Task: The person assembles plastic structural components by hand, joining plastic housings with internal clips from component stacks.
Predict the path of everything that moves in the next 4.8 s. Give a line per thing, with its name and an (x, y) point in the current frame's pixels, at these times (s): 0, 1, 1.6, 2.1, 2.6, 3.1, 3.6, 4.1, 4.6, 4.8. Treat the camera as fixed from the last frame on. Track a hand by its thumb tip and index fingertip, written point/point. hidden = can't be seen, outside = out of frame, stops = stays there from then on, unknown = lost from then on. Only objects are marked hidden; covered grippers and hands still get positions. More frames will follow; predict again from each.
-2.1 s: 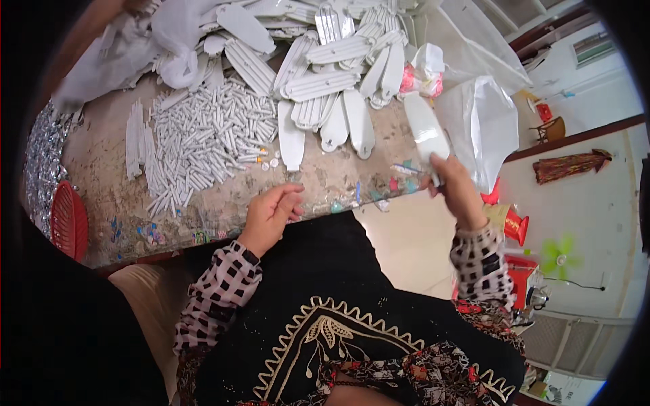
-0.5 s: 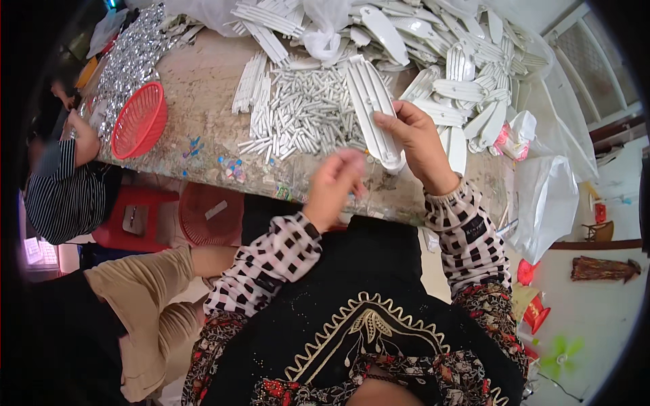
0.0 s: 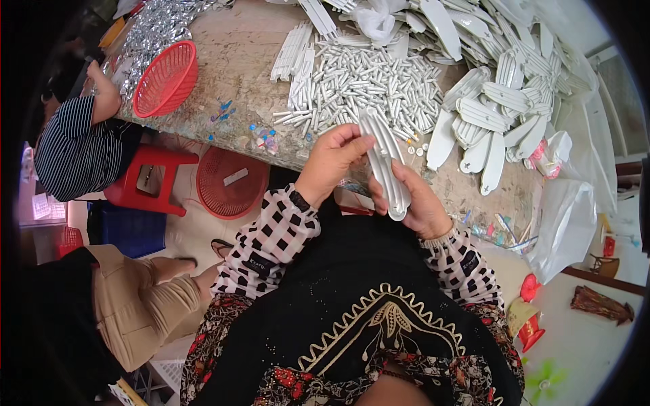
white ribbed plastic housing: (385, 162) (391, 164) (384, 164) (383, 179) (379, 166) (391, 208) (377, 203) (375, 171) stops
white pronged plastic clip: (288, 51) (179, 89) (349, 177) (367, 184) (360, 160) (384, 205) (375, 195) (373, 164) stops
left hand: (368, 136)/(372, 130) (177, 80)/(158, 78) (352, 131)/(363, 115) (362, 153)/(378, 132) (378, 155)/(380, 127) (390, 227)/(401, 161) (368, 218)/(361, 203) (357, 184)/(352, 171) stops
right hand: (394, 160)/(366, 165) (386, 172)/(377, 166) (385, 196)/(385, 162) (377, 210)/(387, 165) (367, 211)/(383, 158) (403, 218)/(402, 197) (407, 180)/(406, 169) (421, 143)/(419, 139) (394, 175)/(392, 168) (385, 175)/(386, 172)

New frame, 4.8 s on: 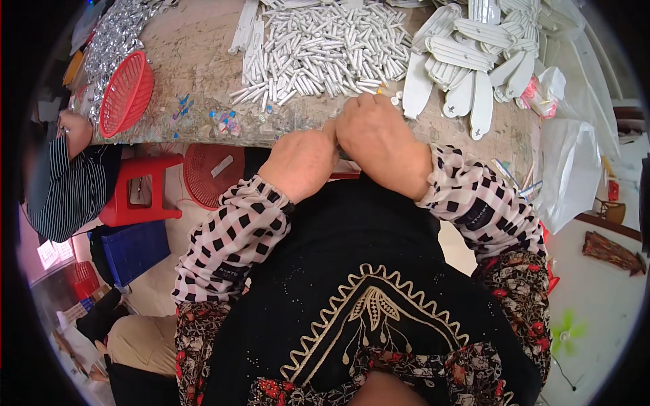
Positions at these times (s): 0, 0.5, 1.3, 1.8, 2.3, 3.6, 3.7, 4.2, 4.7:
white ribbed plastic housing: (345, 133) (346, 132) (406, 129) (485, 151) (527, 168) hidden hidden hidden hidden
white pronged plastic clip: (344, 127) (345, 126) hidden hidden (534, 168) hidden hidden hidden hidden
white ribbed plastic housing: (460, 54) (460, 54) (460, 54) (460, 54) (460, 54) (409, 72) (386, 99) (349, 111) (364, 108)
left hand: (329, 150)/(324, 139) (329, 151)/(324, 136) (414, 107)/(413, 98) (404, 134)/(403, 131) (404, 145)/(404, 137) (376, 106)/(387, 114) (367, 106)/(380, 116) (317, 134)/(325, 143) (250, 38)/(234, 44)
right hand: (356, 134)/(357, 130) (327, 79)/(336, 88) (403, 176)/(388, 170) (545, 201)/(543, 203) (536, 200)/(536, 204) (443, 87)/(427, 67) (421, 114)/(397, 95) (346, 118)/(336, 107) (353, 121)/(364, 102)

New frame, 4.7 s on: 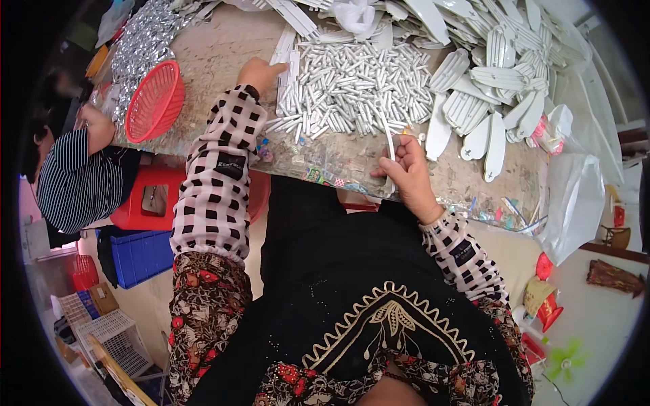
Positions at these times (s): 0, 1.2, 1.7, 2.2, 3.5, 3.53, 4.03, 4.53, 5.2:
white ribbed plastic housing: (390, 147) (382, 172) (382, 191) (387, 194) (382, 210) (379, 204) (369, 165) stops
white pronged plastic clip: (281, 53) (353, 192) (362, 197) (372, 210) (380, 203) (376, 197) (368, 158) stops
left hand: (284, 66)/(268, 69) (320, 133)/(358, 122) (367, 178)/(364, 127) (370, 178)/(373, 141) (374, 228)/(367, 210) (373, 225)/(365, 207) (351, 182)/(353, 157) stops
right hand: (380, 160)/(391, 142) (377, 211)/(390, 158) (373, 240)/(382, 180) (384, 238)/(384, 182) (408, 188)/(406, 174) (408, 173)/(406, 161) (409, 145)/(406, 136) (398, 168)/(383, 158) (355, 118)/(361, 124)

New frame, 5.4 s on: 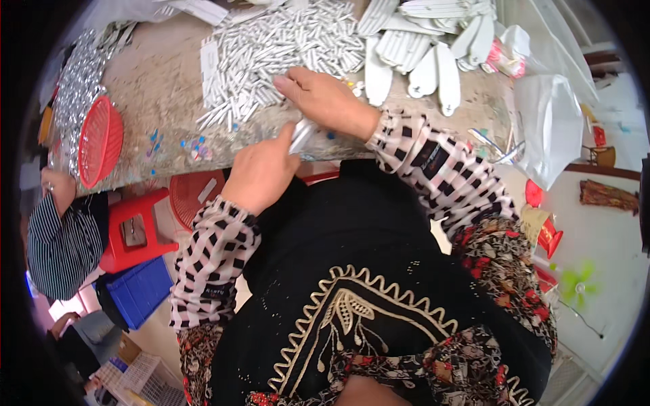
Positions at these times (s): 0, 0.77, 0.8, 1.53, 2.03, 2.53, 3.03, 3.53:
white ribbed plastic housing: (303, 137) (522, 121) (539, 122) (514, 132) hidden hidden hidden hidden
white pronged plastic clip: (299, 131) (432, 124) (437, 124) (521, 133) hidden hidden hidden hidden
white ribbed plastic housing: (448, 78) (448, 78) (448, 78) (448, 78) (448, 78) (459, 68) (426, 108) (399, 132)
left hand: (294, 156)/(291, 127) (421, 136)/(418, 118) (419, 138)/(417, 123) (418, 154)/(421, 142) (420, 151)/(423, 142) (412, 150)/(415, 140) (205, 68)/(193, 75) (218, 63)/(206, 72)
right hand: (287, 78)/(295, 87) (518, 158)/(517, 164) (533, 157)/(530, 163) (516, 162)/(519, 168) unknown

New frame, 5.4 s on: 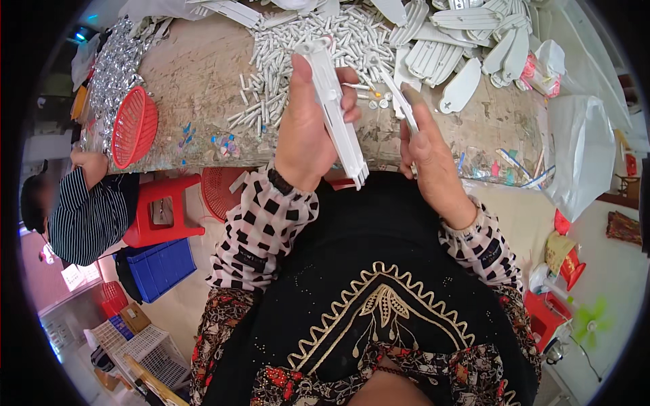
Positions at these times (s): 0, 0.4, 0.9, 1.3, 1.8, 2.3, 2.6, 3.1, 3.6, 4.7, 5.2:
white ribbed plastic housing: (400, 104) (381, 119) (378, 129) (367, 118) (347, 179) (326, 150) (326, 133) (325, 132) (327, 134) (455, 143) (554, 148)
white pronged plastic clip: (336, 114) (361, 130) (359, 136) (348, 114) (336, 175) (317, 143) (320, 127) (320, 126) (320, 129) hidden hidden
left hand: (288, 58)/(340, 51) (341, 96)/(356, 60) (349, 120)/(353, 70) (367, 126)/(363, 79) (360, 202)/(346, 152) (323, 169)/(315, 156) (315, 158)/(312, 133) (315, 158)/(313, 130) (316, 159)/(316, 133) (447, 132)/(442, 106) (461, 141)/(461, 150)
right hand: (397, 141)/(399, 93) (381, 171)/(387, 112) (382, 185)/(383, 123) (374, 171)/(385, 114) (373, 180)/(367, 158) (363, 100)/(354, 90) (353, 108)/(345, 91) (340, 113)/(341, 100) (340, 106)/(339, 105) (457, 189)/(450, 182) (549, 175)/(552, 181)

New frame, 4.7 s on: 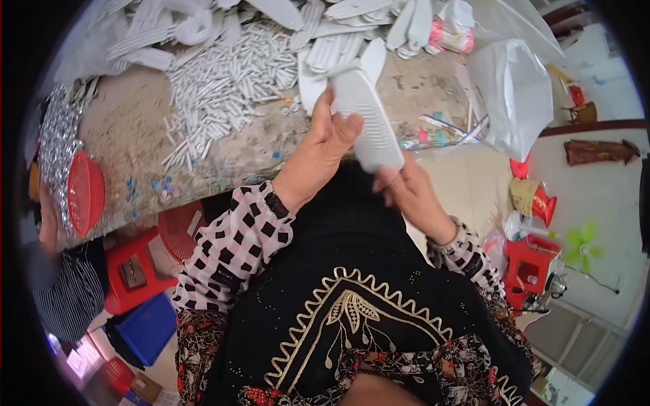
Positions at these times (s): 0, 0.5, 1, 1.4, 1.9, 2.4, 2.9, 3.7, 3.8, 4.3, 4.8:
white ribbed plastic housing: (366, 120) (476, 99) (476, 86) hidden hidden hidden hidden hidden hidden hidden hidden
white ribbed plastic housing: (372, 61) (372, 61) (372, 61) (372, 61) (378, 78) (307, 141) (271, 140) (270, 157) (269, 163) (267, 170) (269, 184)
bunch of white pronged plastic clips: (142, 49) (142, 49) (142, 49) (142, 49) (142, 49) (142, 49) (142, 49) (166, 35) (156, 39) (136, 76) (140, 144)
left hand: (354, 112)/(351, 91) (376, 118)/(384, 128) (372, 127)/(384, 138) (360, 132)/(371, 139) (333, 133)/(345, 131) (249, 116)/(253, 112) (187, 84)/(182, 80) (139, 55)/(128, 38) (138, 53)/(129, 39) (114, 63)/(117, 61) (119, 129)/(126, 128)
right hand: (387, 164)/(381, 160) (482, 124)/(488, 130) (479, 118)/(484, 129) outside (394, 79)/(371, 58) (299, 145)/(288, 101) (274, 114)/(254, 141) (263, 149)/(256, 157) (260, 153)/(253, 160) (259, 153)/(254, 162) (260, 166)/(255, 175)

